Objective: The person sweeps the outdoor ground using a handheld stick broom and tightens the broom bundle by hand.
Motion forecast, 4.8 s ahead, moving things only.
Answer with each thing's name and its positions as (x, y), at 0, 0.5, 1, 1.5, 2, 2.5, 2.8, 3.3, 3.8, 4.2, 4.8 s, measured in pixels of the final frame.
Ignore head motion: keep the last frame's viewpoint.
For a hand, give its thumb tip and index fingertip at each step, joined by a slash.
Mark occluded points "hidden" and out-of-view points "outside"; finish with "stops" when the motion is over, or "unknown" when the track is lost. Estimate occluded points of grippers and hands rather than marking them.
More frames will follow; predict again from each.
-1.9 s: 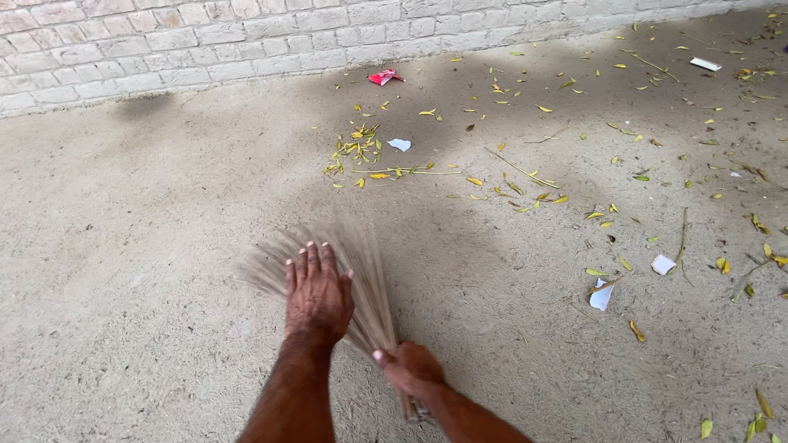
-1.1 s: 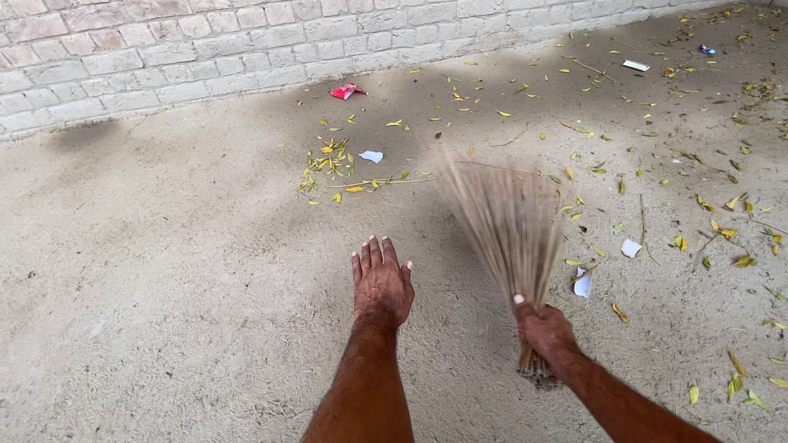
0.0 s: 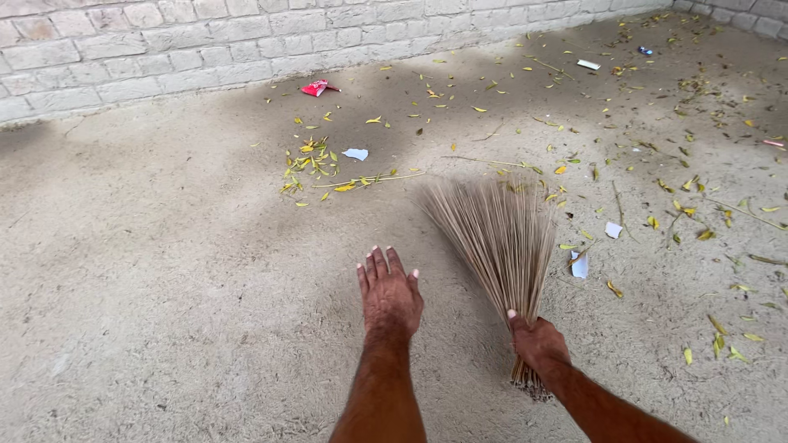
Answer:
stick broom: (505, 271) (506, 252) (346, 258) (278, 294) (453, 245) (276, 298) (232, 319) (381, 236) (301, 275) (284, 318) (395, 271)
white paper scrap: (356, 154) (356, 154) (356, 154) (356, 154) (356, 154) (356, 154) (356, 154) (332, 148) (342, 158) stops
cluster of yellow-green leaves: (309, 161) (309, 161) (309, 161) (309, 161) (309, 161) (309, 161) (309, 161) (260, 162) (256, 172) stops
left hand: (414, 271)/(387, 249) (480, 239)/(454, 212) (387, 253)/(358, 231) (312, 288)/(281, 269) (309, 298)/(282, 280) (246, 328)/(216, 312) (208, 344)/(174, 329) (211, 345)/(190, 312) (159, 286)/(147, 239) (236, 316)/(202, 282) (294, 291)/(264, 266)
right hand: (513, 314)/(520, 343) (509, 303)/(510, 332) (382, 321)/(392, 342) (327, 357)/(344, 378) (448, 287)/(452, 314) (299, 346)/(318, 366) (272, 358)/(297, 371) (375, 276)/(379, 303) (306, 323)/(310, 347) (304, 361)/(314, 383) (412, 317)/(412, 344)

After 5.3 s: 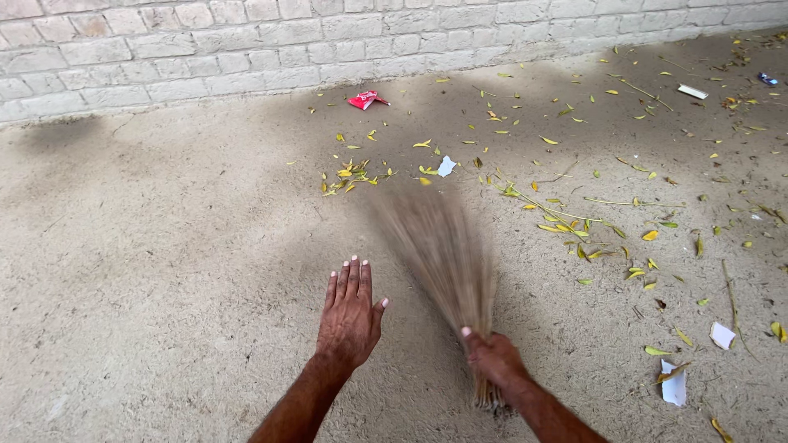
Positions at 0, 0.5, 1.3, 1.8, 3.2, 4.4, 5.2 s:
stick broom: (456, 283) (457, 274) (492, 254) (553, 249) (417, 236) (319, 249) (545, 223)
white paper scrap: (446, 166) (451, 158) (467, 144) (467, 144) (467, 144) (467, 144) (611, 180)
cluster of yellow-green leaves: (350, 176) (350, 176) (350, 176) (350, 176) (423, 149) (502, 161) (601, 177)
left hand: (383, 297)/(361, 265) (380, 287)/(359, 256) (371, 273)/(350, 245) (461, 262)/(441, 232) (317, 287)/(295, 263) (289, 242)/(266, 222) (403, 234)/(387, 213)
right hand: (468, 333)/(472, 359) (463, 321)/(465, 345) (483, 297)/(484, 327) (549, 290)/(560, 319) (417, 274)/(416, 300) (325, 288)/(333, 312) (532, 269)/(528, 290)

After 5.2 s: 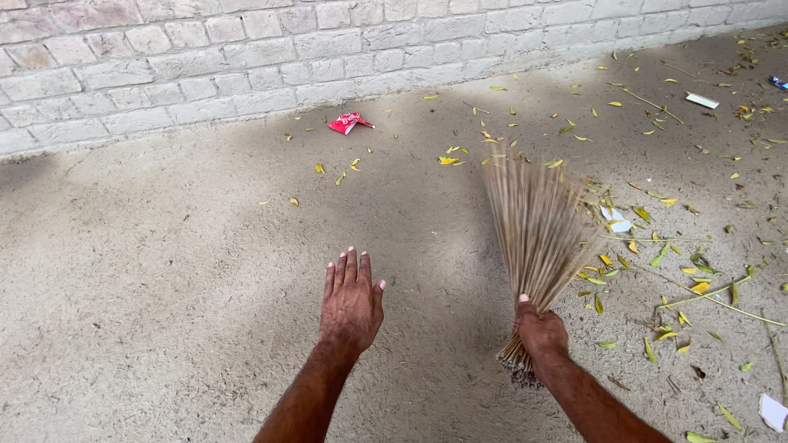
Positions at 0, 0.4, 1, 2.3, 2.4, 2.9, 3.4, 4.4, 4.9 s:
stick broom: (536, 252) (354, 263) (327, 294) (233, 305) (262, 283) (499, 256) (450, 232) (471, 230) (357, 226)
left hand: (380, 281)/(361, 255) (319, 299)/(296, 272) (286, 320)/(259, 296) (302, 299)/(278, 272) (307, 297)/(283, 271) (361, 270)/(343, 241) (377, 244)/(361, 214) (312, 262)/(292, 237) (305, 255)/(283, 230)
right hand: (525, 305)/(520, 328) (364, 315)/(373, 339) (336, 340)/(343, 364) (281, 374)/(302, 385) (306, 353)/(316, 365) (493, 295)/(502, 321) (452, 275)/(454, 301) (456, 270)/(452, 290) (350, 267)/(350, 284)

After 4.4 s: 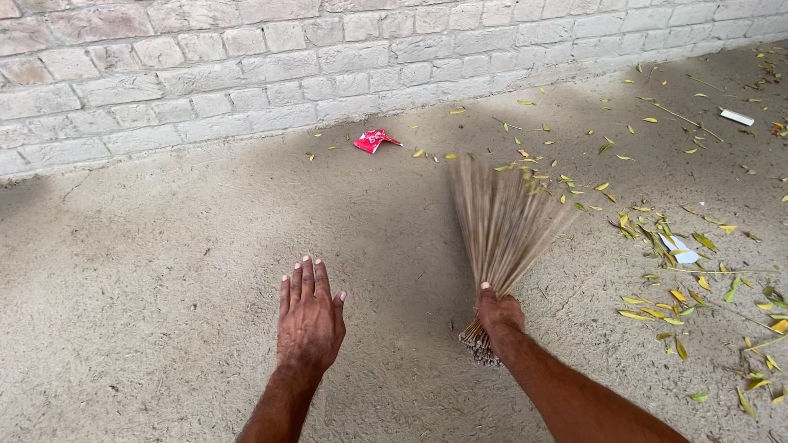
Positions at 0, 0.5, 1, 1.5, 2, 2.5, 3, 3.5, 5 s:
stick broom: (499, 246) (382, 248) (214, 316) (378, 244) (533, 236) (366, 266) (361, 258) (556, 258) (280, 254)
left hand: (339, 292)/(316, 264) (332, 285)/(307, 258) (302, 275)/(274, 249) (307, 254)/(278, 230) (367, 241)/(344, 216) (349, 256)/(329, 231) (340, 262)/(318, 239) (394, 255)/(375, 230) (254, 279)/(227, 254)
right hand: (485, 290)/(481, 310) (376, 293)/(377, 310) (255, 372)/(274, 374) (380, 279)/(380, 305) (519, 281)/(515, 303) (379, 315)/(387, 326) (382, 305)/(391, 323) (542, 298)/(549, 320) (303, 291)/(317, 311)

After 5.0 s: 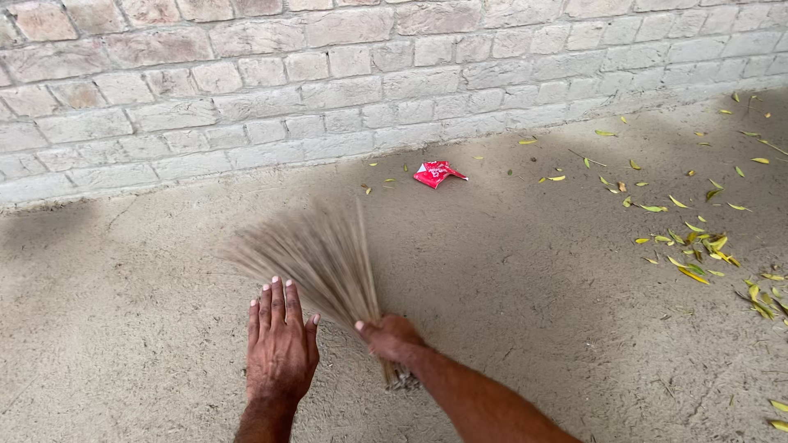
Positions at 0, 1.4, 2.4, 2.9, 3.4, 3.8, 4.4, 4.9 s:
stick broom: (335, 283) (365, 267) (437, 241) (413, 245) (629, 255) (512, 239) (514, 231) (489, 239)
red and white wrapper: (435, 174) (435, 174) (435, 174) (435, 174) (743, 193) (714, 193) stops
left hand: (312, 315)/(284, 284) (321, 299)/(292, 271) (408, 257)/(384, 229) (405, 260)/(381, 237) (506, 239)/(487, 208) (486, 236)/(468, 206) (447, 240)/(429, 213) (468, 244)/(450, 215)
right hand: (358, 325)/(370, 348) (369, 304)/(379, 328) (439, 284)/(446, 294) (426, 295)/(434, 314) (620, 291)/(629, 317) (514, 285)/(511, 298) (510, 268)/(507, 286) (494, 290)/(492, 296)

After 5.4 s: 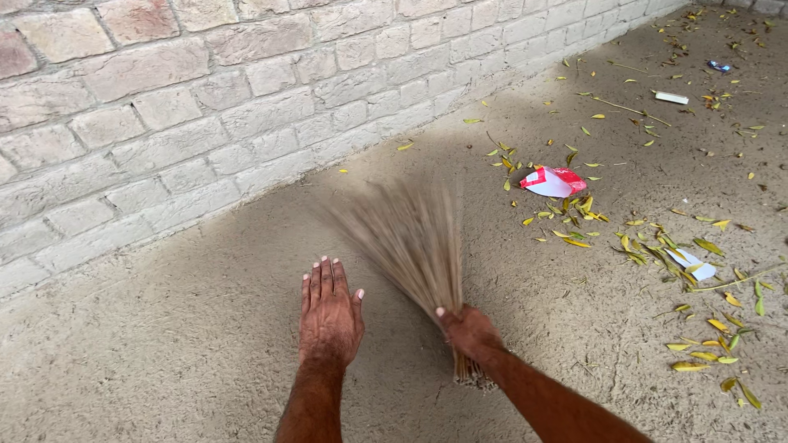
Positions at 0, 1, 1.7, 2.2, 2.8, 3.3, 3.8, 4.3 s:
stick broom: (425, 271) (529, 281) (465, 280) (561, 258) (439, 290) (547, 268) (421, 302) (546, 282)
red and white wrapper: (553, 182) (551, 192) (583, 184) (633, 178) (628, 183) (627, 182) (625, 177) (607, 158)
left hand: (358, 290)/(334, 264) (421, 299)/(405, 264) (439, 274)/(425, 240) (420, 275)/(405, 243) (422, 281)/(408, 249) (414, 289)/(398, 256) (409, 293)/(392, 261) (406, 290)/(389, 258)
right hand: (440, 310)/(448, 330) (531, 324)/(553, 341) (486, 334)/(500, 343) (549, 304)/(557, 326) (460, 344)/(464, 339) (547, 320)/(557, 337) (451, 368)/(455, 367) (550, 335)/(566, 346)

